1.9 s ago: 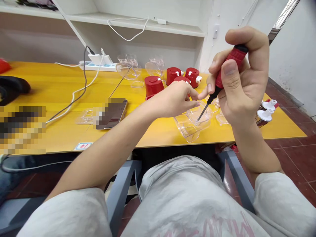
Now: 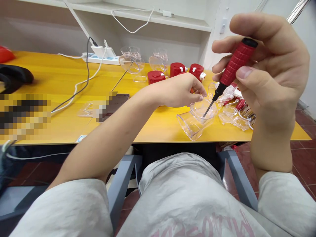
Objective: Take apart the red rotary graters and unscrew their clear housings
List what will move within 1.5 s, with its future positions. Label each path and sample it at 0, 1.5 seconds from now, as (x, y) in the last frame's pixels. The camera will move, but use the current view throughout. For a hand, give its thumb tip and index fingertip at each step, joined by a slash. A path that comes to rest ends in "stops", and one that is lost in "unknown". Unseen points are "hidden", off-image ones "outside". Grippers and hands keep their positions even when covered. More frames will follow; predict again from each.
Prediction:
red and black screwdriver: (230, 73) (235, 58)
clear plastic grater housing: (198, 117) (198, 109)
left hand: (204, 104)/(201, 104) (198, 91)/(198, 89)
right hand: (233, 83)/(235, 26) (234, 67)/outside

